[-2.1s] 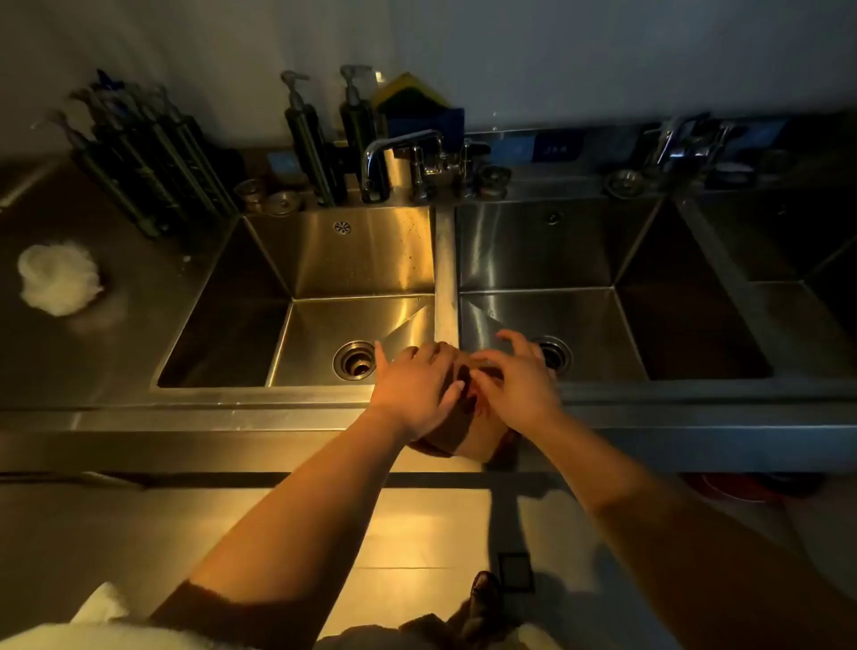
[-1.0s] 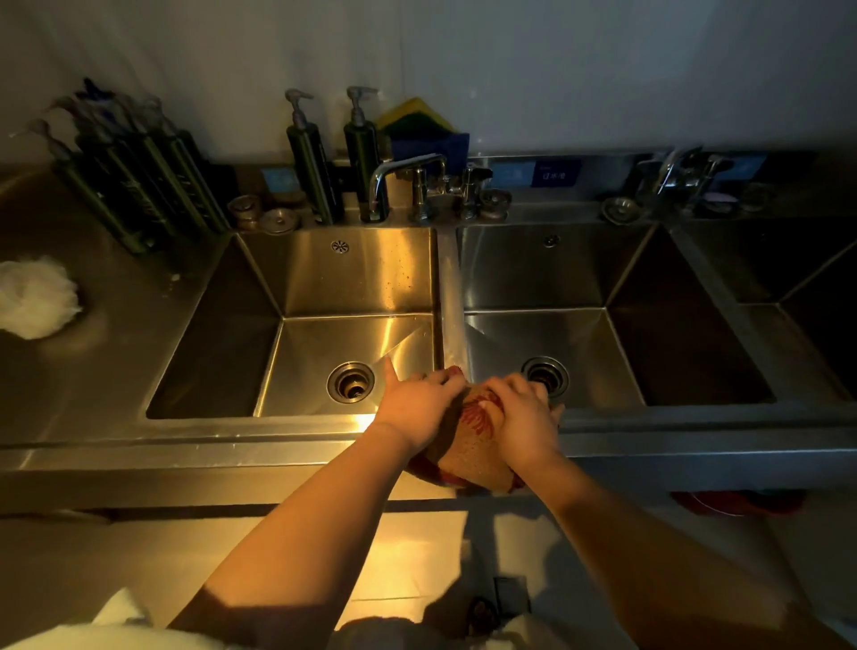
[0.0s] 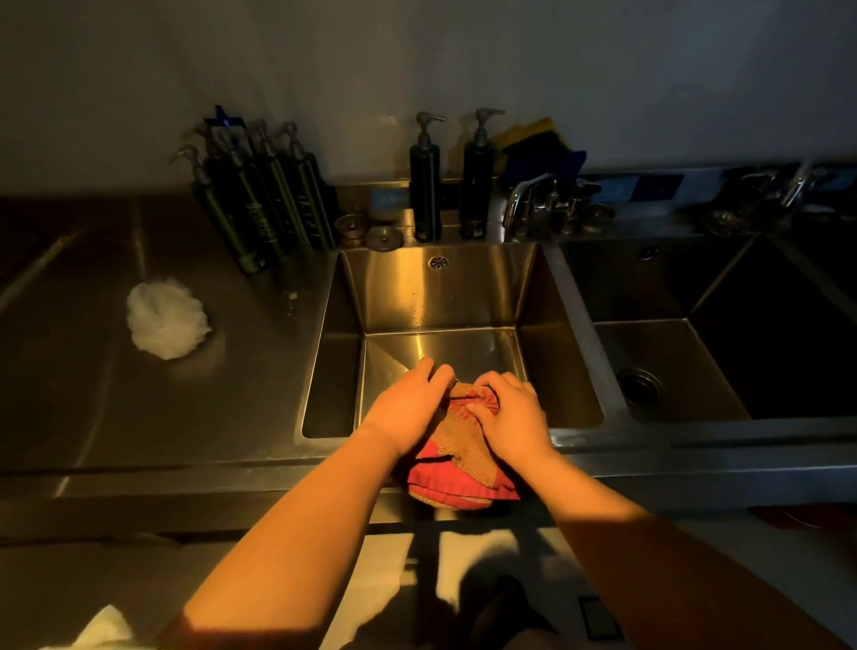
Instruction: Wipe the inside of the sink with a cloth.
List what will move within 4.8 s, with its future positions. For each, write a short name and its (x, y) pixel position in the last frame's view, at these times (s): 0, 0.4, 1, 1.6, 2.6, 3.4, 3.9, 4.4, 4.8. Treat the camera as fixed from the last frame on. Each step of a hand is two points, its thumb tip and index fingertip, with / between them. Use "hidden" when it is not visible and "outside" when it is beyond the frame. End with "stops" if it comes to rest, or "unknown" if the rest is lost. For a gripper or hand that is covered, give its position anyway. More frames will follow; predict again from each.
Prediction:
red and tan patterned cloth: (459, 453) (450, 423) (434, 309) (438, 374) (433, 405) (434, 387) (431, 390) (426, 384) (429, 381)
left hand: (445, 393)/(446, 381) (438, 376)/(430, 374) (422, 298)/(408, 291) (426, 376)/(414, 360) (414, 415)/(428, 387) (414, 395)/(419, 375) (420, 395)/(420, 380) (417, 394)/(413, 369) (428, 395)/(413, 373)
right hand: (469, 402)/(472, 386) (466, 351)/(463, 340) (457, 300)/(455, 290) (452, 360)/(452, 353) (440, 406)/(432, 384) (446, 384)/(444, 366) (440, 388)/(435, 377) (430, 381)/(424, 369) (433, 378)/(439, 359)

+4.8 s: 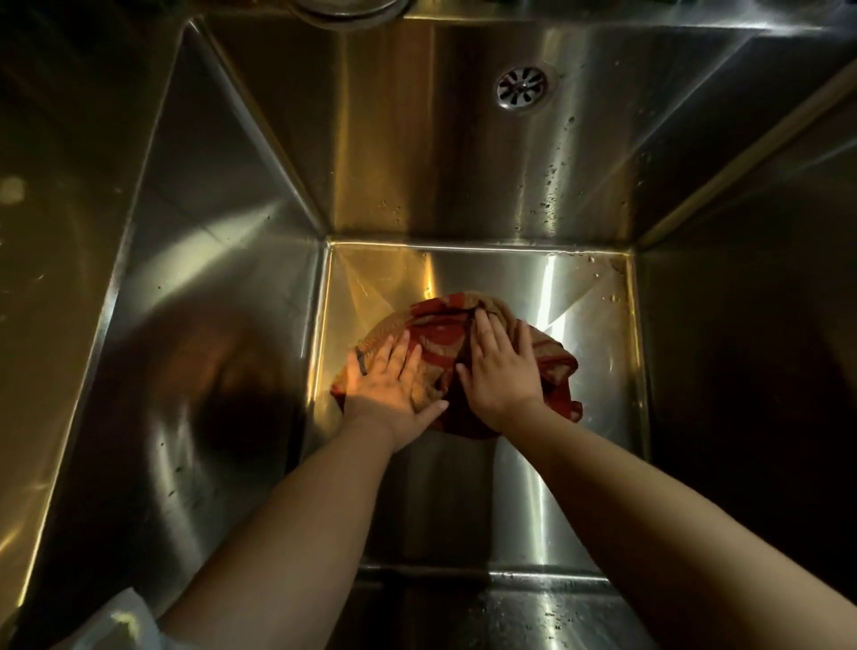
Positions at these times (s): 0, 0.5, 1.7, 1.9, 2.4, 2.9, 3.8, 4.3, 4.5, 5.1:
red and tan patterned cloth: (447, 362) (443, 347) (454, 344) (504, 336) (511, 334) (519, 319) (531, 321) (548, 319) (547, 332) (509, 324)
left hand: (445, 395)/(417, 337) (434, 375)/(419, 328) (414, 369)/(396, 315) (424, 370)/(407, 314) (435, 382)/(402, 330) (413, 377)/(404, 331) (444, 345)/(433, 301) (444, 356)/(440, 305) (442, 358)/(440, 309) (414, 377)/(416, 335)
right hand: (457, 357)/(471, 313) (442, 352)/(464, 310) (428, 349)/(439, 303) (480, 336)/(492, 293) (460, 351)/(480, 306) (494, 318)/(496, 279) (507, 323)/(532, 265) (533, 326)/(555, 279) (535, 346)/(557, 302) (468, 327)/(475, 295)

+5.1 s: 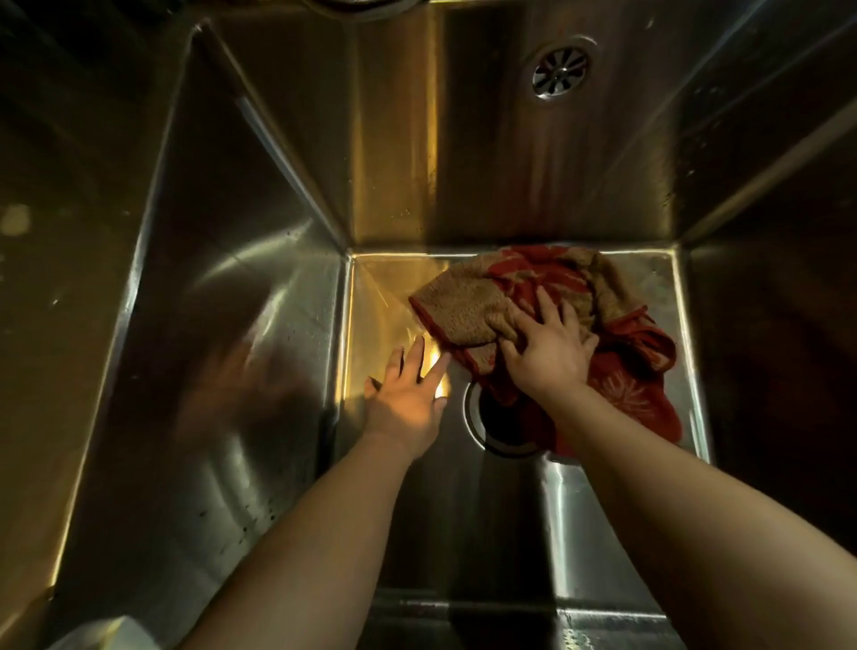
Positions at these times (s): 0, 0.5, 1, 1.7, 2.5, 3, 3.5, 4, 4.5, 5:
red and tan patterned cloth: (546, 332) (528, 334) (519, 337) (451, 323) (440, 319) (419, 351) (418, 328) (418, 329) (421, 375) (424, 372)
left hand: (446, 393)/(446, 347) (426, 366)/(401, 328) (562, 356)/(560, 309) (446, 344)/(462, 305) (491, 338)/(483, 277) (454, 370)/(442, 317) (465, 314)/(440, 268) (451, 321)/(436, 274) (437, 368)/(422, 319) (473, 368)/(473, 319)
right hand: (502, 337)/(507, 302) (486, 349)/(496, 308) (621, 342)/(629, 305) (569, 336)/(584, 303) (540, 335)/(566, 296) (541, 335)/(565, 299) (513, 337)/(521, 303) (515, 341)/(539, 301) (531, 361)/(547, 322) (532, 365)/(547, 323)

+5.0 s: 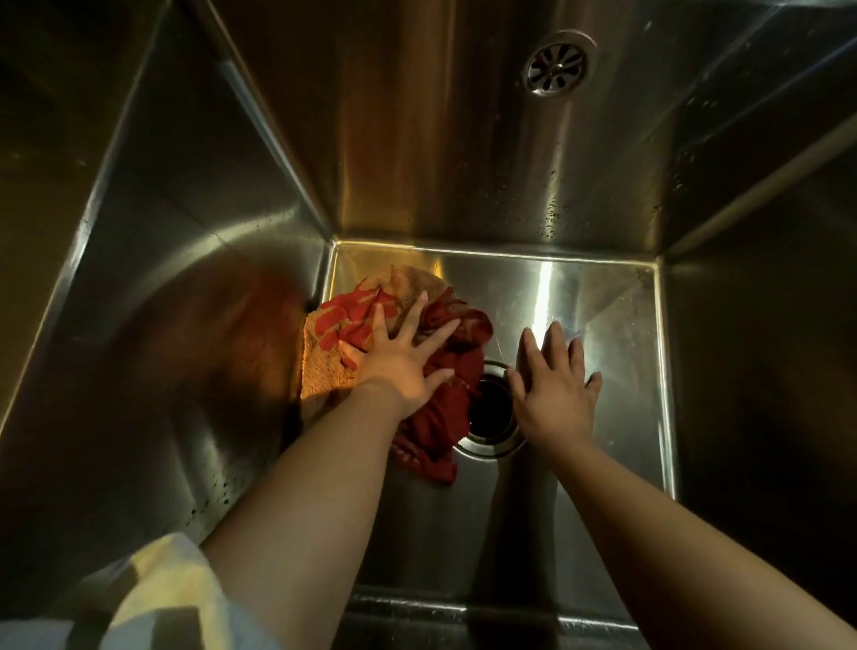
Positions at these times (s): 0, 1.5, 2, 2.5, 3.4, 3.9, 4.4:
red and tan patterned cloth: (402, 366) (392, 405) (411, 377) (449, 350) (472, 361) (538, 381) (569, 399)
left hand: (451, 365)/(455, 316) (407, 423)/(442, 366) (436, 357)/(474, 323) (525, 366)/(561, 344) (428, 372)/(419, 326) (452, 396)/(450, 342) (456, 376)/(447, 329)
right hand: (510, 366)/(529, 325) (544, 388)/(552, 348) (549, 389)/(554, 346) (585, 381)/(602, 335) (438, 383)/(452, 326) (542, 380)/(541, 347) (509, 405)/(548, 363)

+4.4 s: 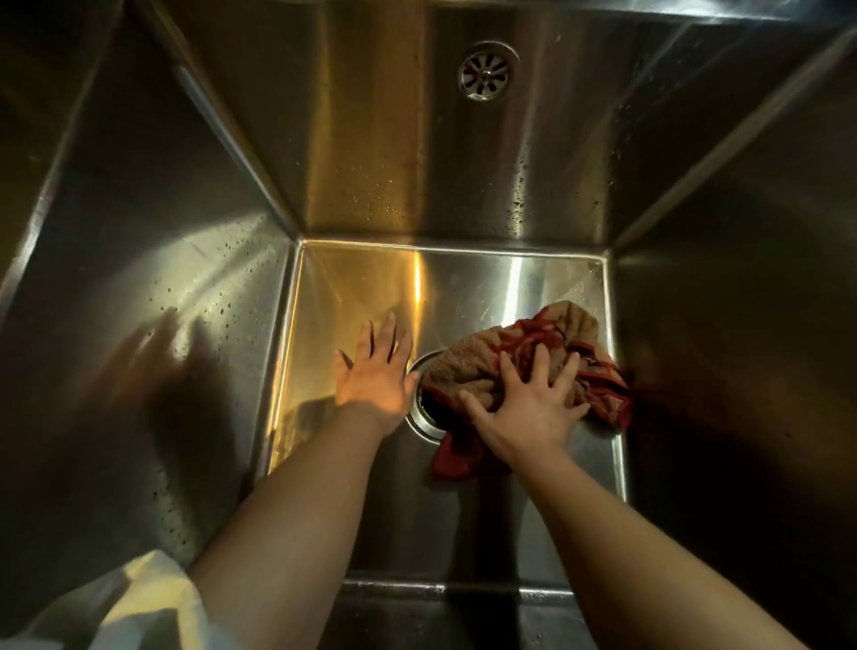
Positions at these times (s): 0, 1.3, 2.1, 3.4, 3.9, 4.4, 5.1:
red and tan patterned cloth: (522, 382) (529, 345) (526, 476) (456, 484) (481, 472) (453, 458) (386, 434)
left hand: (417, 365)/(408, 321) (415, 359)/(424, 316) (416, 418)/(417, 365) (405, 401)/(409, 355) (496, 483)/(505, 418) (442, 438)/(442, 393) (413, 466)/(412, 380)
right hand: (466, 390)/(504, 350) (497, 341)/(515, 304) (498, 479)/(513, 432) (482, 398)/(478, 363) (546, 381)/(551, 359) (538, 395)/(540, 377) (506, 415)/(540, 370)

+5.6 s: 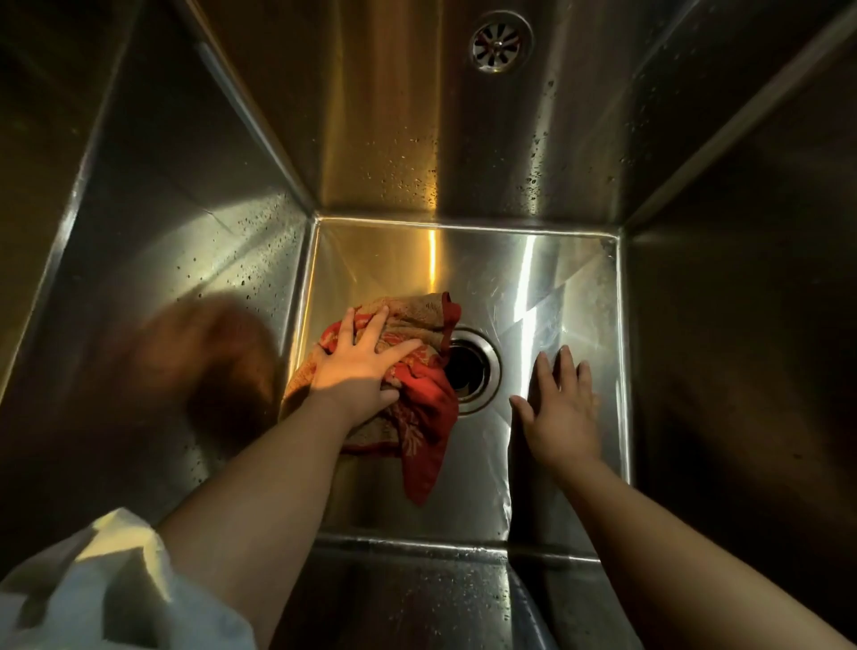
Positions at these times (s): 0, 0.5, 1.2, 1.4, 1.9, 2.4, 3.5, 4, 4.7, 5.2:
red and tan patterned cloth: (388, 385) (370, 426) (364, 467) (358, 461) (353, 417) (390, 441) (396, 469) (430, 477) (495, 507) (495, 429)
left hand: (399, 391)/(420, 336) (364, 447)/(378, 395) (332, 491)/(357, 477) (341, 470)/(361, 457) (329, 424)/(365, 380) (370, 446)/(419, 423) (356, 407)/(365, 360) (370, 409)/(374, 368) (378, 410)/(375, 366) (388, 402)/(388, 353)
right hand: (515, 392)/(544, 350) (500, 395)/(530, 353) (501, 395)/(530, 352) (502, 396)/(531, 352) (502, 396)/(531, 351) (514, 391)/(536, 349) (397, 494)/(365, 442) (422, 527)/(378, 486) (490, 552)/(457, 531) (499, 435)/(470, 409)

